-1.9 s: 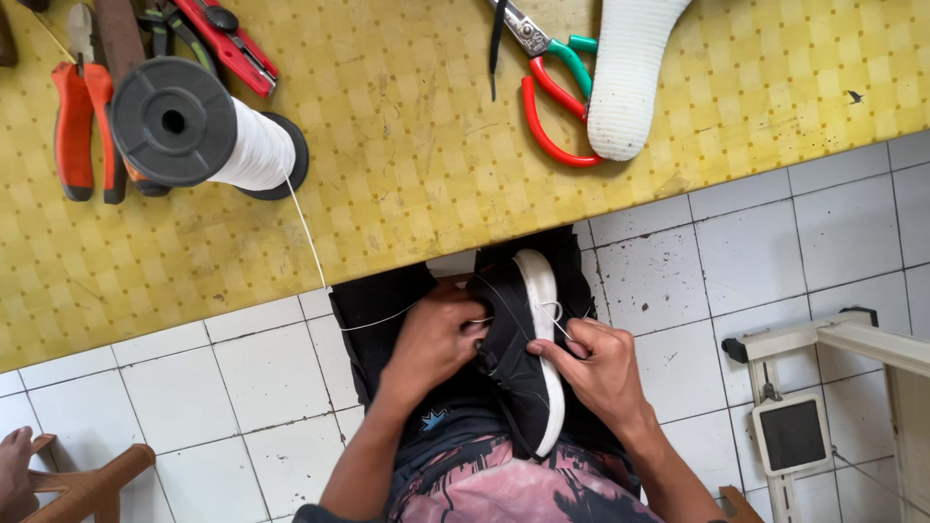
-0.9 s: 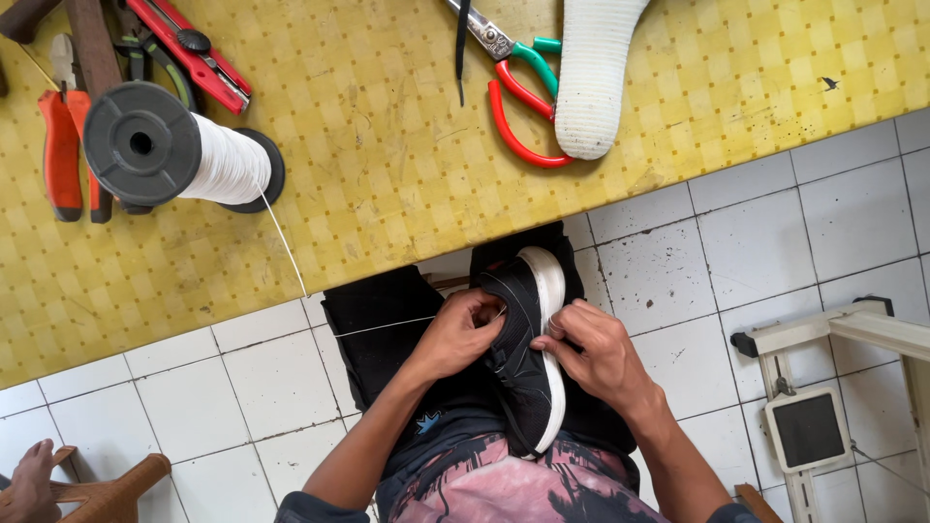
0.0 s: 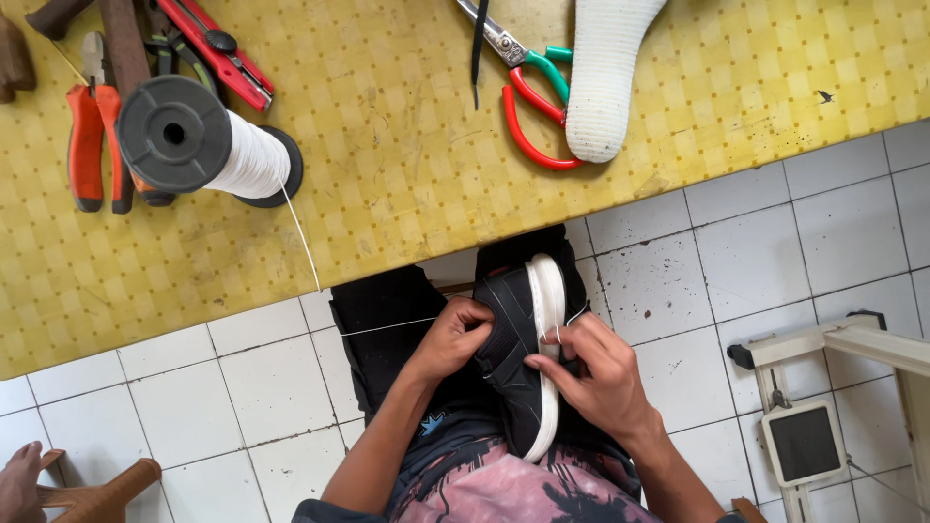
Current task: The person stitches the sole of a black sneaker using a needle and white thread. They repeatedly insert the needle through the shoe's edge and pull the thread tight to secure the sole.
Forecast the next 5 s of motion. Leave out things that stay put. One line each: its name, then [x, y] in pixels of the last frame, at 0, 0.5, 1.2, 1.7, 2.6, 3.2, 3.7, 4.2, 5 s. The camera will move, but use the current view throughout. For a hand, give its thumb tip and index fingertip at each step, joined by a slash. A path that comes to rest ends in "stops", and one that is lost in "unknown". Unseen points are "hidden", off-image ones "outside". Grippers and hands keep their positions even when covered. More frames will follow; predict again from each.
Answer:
stitching needle with dark handle: [571, 363] [585, 340] [593, 339] [605, 322] [575, 328] [579, 327] [581, 316] [582, 319] [563, 308]
white thread strand: [400, 324] [390, 327] [409, 310] stops
left hand: [497, 334]/[481, 352] [483, 309]/[497, 309] [549, 363]/[527, 317] [530, 329]/[529, 315] [534, 324]/[531, 318] [535, 325]/[530, 321] [531, 321]/[529, 309] [532, 325]/[531, 313] [530, 326]/[523, 329]
right hand: [530, 365]/[549, 350] [544, 345]/[557, 330] [556, 340]/[557, 328] [623, 310]/[604, 290] [562, 326]/[552, 315] [562, 325]/[552, 312] [560, 313]/[550, 310] [560, 317]/[552, 311] [555, 318]/[558, 317]

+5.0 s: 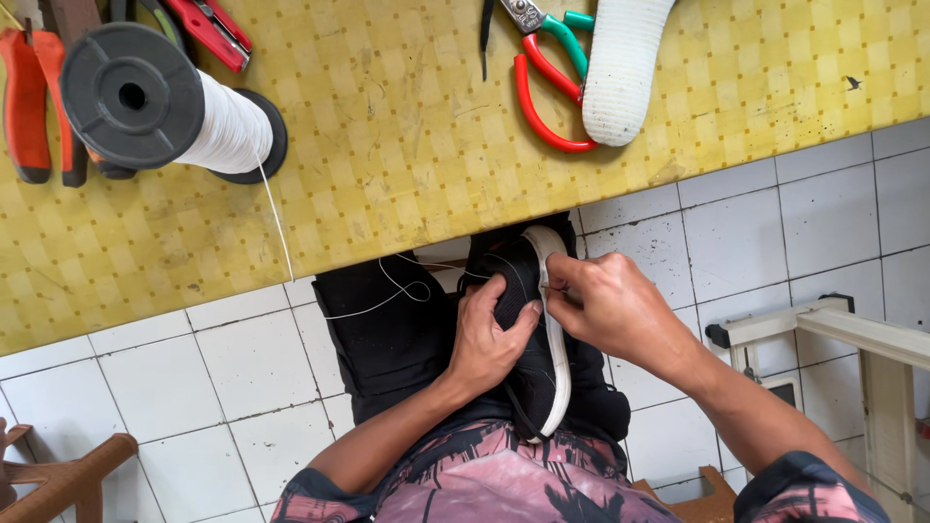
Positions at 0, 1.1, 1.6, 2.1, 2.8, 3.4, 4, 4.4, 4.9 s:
stitching needle with dark handle: [564, 293] hidden hidden hidden [599, 293] [595, 303] hidden hidden hidden
white thread strand: [403, 291] [402, 289] [403, 290] [400, 295] [406, 298] [399, 298] [399, 299] [393, 300] [382, 304]
left hand: [529, 311]/[521, 314] [516, 294]/[524, 296] [531, 310]/[545, 302] [532, 303]/[531, 289] [513, 299]/[506, 316] [516, 301]/[503, 316] [504, 297]/[496, 319] [478, 304]/[487, 322] [458, 300]/[458, 308]
right hand: [555, 304]/[559, 302] [589, 302]/[573, 298] [585, 302]/[576, 306] [643, 284]/[651, 276] [636, 333]/[612, 271] [586, 289]/[571, 294] [677, 322]/[669, 298] [539, 338]/[582, 344] [535, 337]/[537, 338]

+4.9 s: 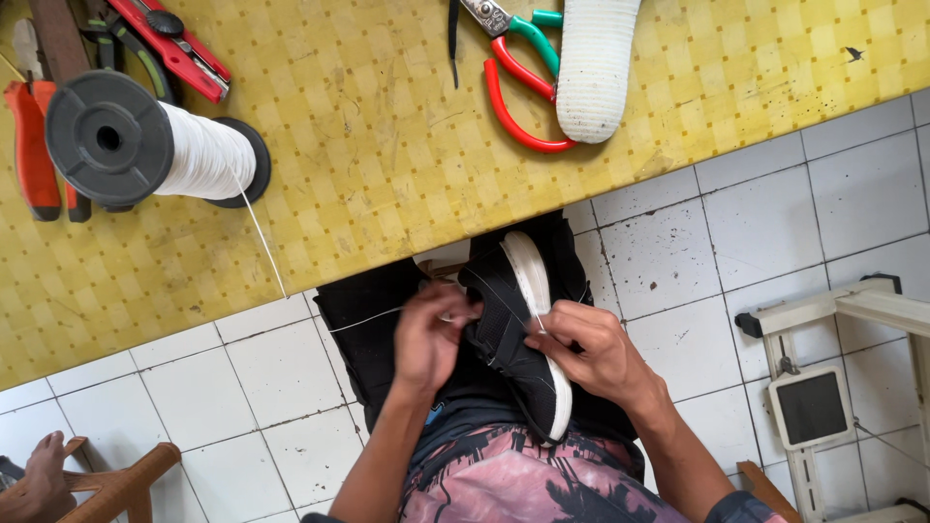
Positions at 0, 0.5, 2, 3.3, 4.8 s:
black sneaker with white sole: [519, 334] [524, 333] [515, 331] [525, 338] [541, 333]
stitching needle with dark handle: hidden [569, 330] [568, 322] [561, 306] [591, 306]
left hand: [455, 308]/[455, 315] [511, 315]/[518, 313] [514, 318]/[508, 320] [481, 326]/[483, 324] [515, 307]/[516, 320]
right hand: [529, 342]/[531, 344] [532, 337]/[552, 332] [546, 313]/[533, 311] [552, 315]/[554, 315] [612, 308]/[594, 322]

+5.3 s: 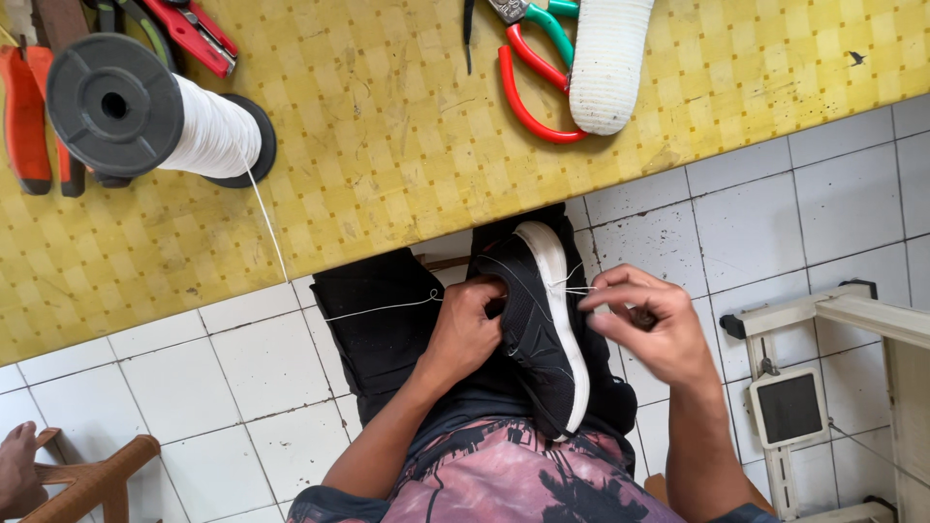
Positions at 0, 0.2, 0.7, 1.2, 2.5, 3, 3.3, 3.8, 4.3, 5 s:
black sneaker with white sole: [545, 328] [548, 327] [533, 327] [536, 326] [538, 328] [534, 328] [535, 325] [524, 323] stops
stitching needle with dark handle: [625, 309] [619, 313] [606, 319] hidden [584, 325] [578, 318] [595, 315] [574, 325] [573, 320] [567, 307]
left hand: [528, 305]/[516, 320] [527, 308]/[516, 324] [509, 307]/[503, 317] [516, 306]/[506, 317] [515, 310]/[528, 313] [501, 320]/[517, 328] [497, 309]/[519, 308] [514, 314]/[495, 299] [510, 309]/[504, 316] [522, 312]/[511, 317]
right hand: [591, 328]/[585, 315] [589, 290]/[574, 289] [619, 316]/[619, 353] [635, 294]/[624, 280] [545, 330]/[565, 305] [537, 326]/[556, 307] [551, 338]/[558, 302] [547, 323]/[539, 309] [555, 316]/[538, 307] [549, 313]/[544, 312]

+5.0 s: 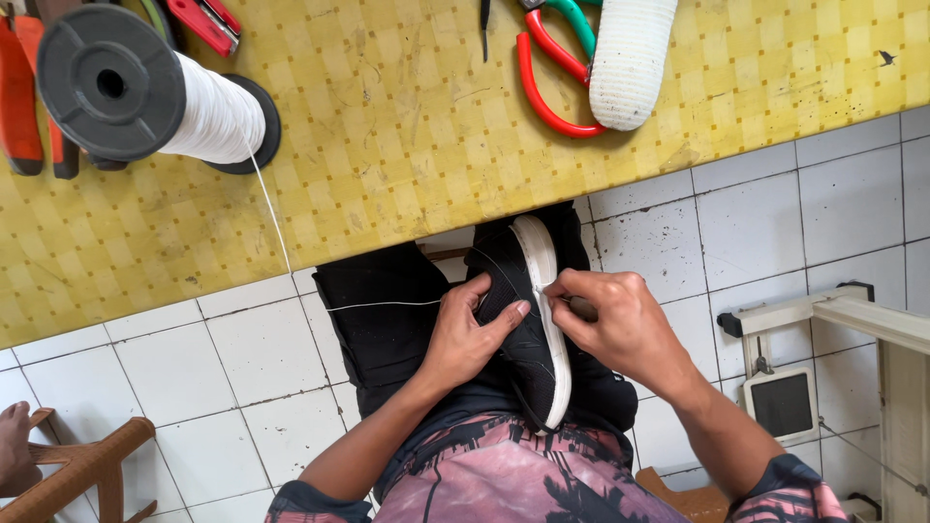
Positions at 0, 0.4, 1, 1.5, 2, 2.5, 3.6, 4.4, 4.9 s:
black sneaker with white sole: [529, 321] [532, 325] [528, 325] [541, 329] [550, 322] [549, 326] [545, 324] [547, 325] [553, 326]
stitching needle with dark handle: [575, 305] [560, 296] [567, 300] [557, 297] [572, 299] [589, 301] hidden hidden hidden
white thread strand: [398, 304] [399, 305] [425, 283] [399, 302] [398, 300] [400, 300] [387, 305] [391, 293] [401, 290]
left hand: [530, 309]/[518, 314] [527, 313]/[512, 324] [444, 300]/[451, 303] [519, 295]/[518, 313] [518, 301]/[528, 299] [534, 306]/[534, 303] [496, 296]/[502, 297] [530, 300]/[537, 301] [536, 306]/[533, 311]
right hand: [558, 311]/[553, 310] [544, 303]/[554, 307] [561, 312]/[561, 315] [573, 308]/[562, 307] [577, 297]/[568, 300] [579, 307]/[580, 305] [587, 307]/[567, 301] [570, 296]/[578, 313] [638, 294]/[624, 295]

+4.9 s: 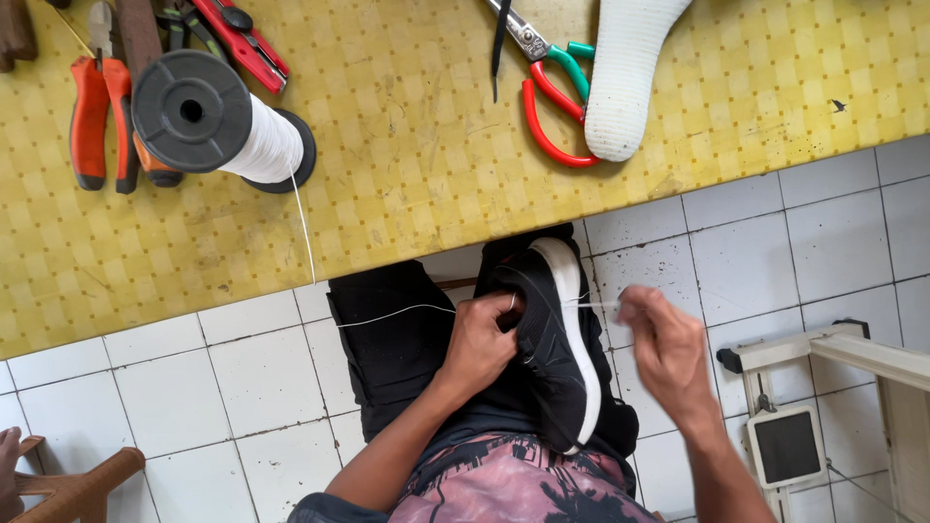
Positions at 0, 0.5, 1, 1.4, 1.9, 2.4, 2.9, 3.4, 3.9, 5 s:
black sneaker with white sole: [555, 343] [548, 343] [550, 342] [541, 343] [542, 339] [536, 343] [544, 345] [539, 346] [529, 342] [524, 338]
stitching needle with dark handle: hidden [606, 315] [599, 318] [597, 325] [594, 333] [574, 345] [590, 345] [585, 341] [618, 299] [581, 332]
white thread strand: [413, 307] [415, 304] [412, 307] [412, 306] [415, 300] [451, 322] [414, 322] [411, 323] [415, 310] [415, 308]
left hand: [539, 323]/[537, 328] [528, 325]/[515, 337] [534, 327]/[523, 337] [523, 327]/[510, 340] [525, 317]/[515, 338] [404, 305]/[411, 339] [536, 336]/[538, 336] [514, 339]/[519, 352] [531, 345]/[524, 332] [529, 336]/[524, 325]
right hand: [634, 313]/[621, 315] [634, 348]/[603, 289] [584, 306]/[573, 308] [641, 331]/[636, 351] [550, 353]/[570, 310] [540, 354]/[582, 367] [547, 360]/[574, 349] [544, 357]/[576, 351] [616, 304]/[610, 289] [560, 330]/[551, 326]

